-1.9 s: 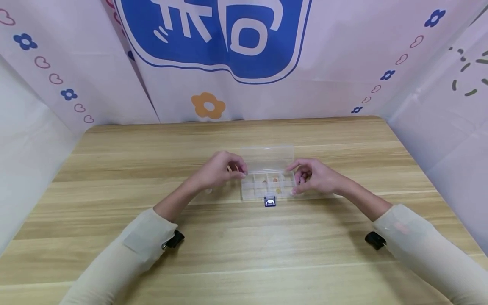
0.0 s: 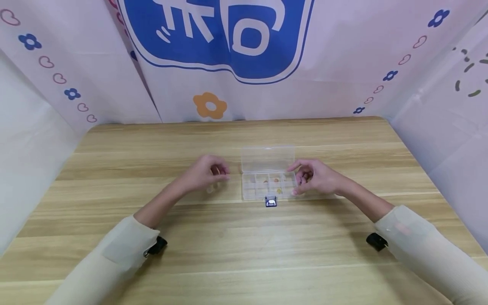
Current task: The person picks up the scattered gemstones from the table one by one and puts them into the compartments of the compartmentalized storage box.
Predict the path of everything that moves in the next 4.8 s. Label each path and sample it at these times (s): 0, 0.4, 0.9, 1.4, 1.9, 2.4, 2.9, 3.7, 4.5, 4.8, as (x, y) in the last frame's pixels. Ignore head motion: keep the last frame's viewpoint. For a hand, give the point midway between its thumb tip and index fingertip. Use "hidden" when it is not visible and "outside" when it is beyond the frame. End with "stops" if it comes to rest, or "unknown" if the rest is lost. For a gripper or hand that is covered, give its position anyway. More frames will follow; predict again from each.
small clear whitish gemstone: (210, 190) (210, 190) (210, 190) (211, 190) (211, 190) (212, 189) (213, 187) (215, 184) (220, 186) (222, 184)
left hand: (222, 177) (206, 182) (203, 188) (206, 189) (205, 190) (206, 189) (206, 187) (210, 185) (214, 187) (215, 185)

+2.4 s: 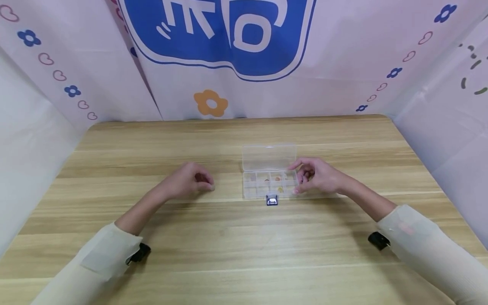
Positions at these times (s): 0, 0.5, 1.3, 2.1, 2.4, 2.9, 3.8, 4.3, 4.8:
small clear whitish gemstone: (213, 187) (213, 185) (216, 182) (221, 184) (223, 182) (230, 179) (238, 178) (243, 181) (248, 182)
left hand: (206, 187) (207, 186) (210, 183) (214, 185) (215, 184) (224, 180) (232, 179) (236, 182) (241, 183)

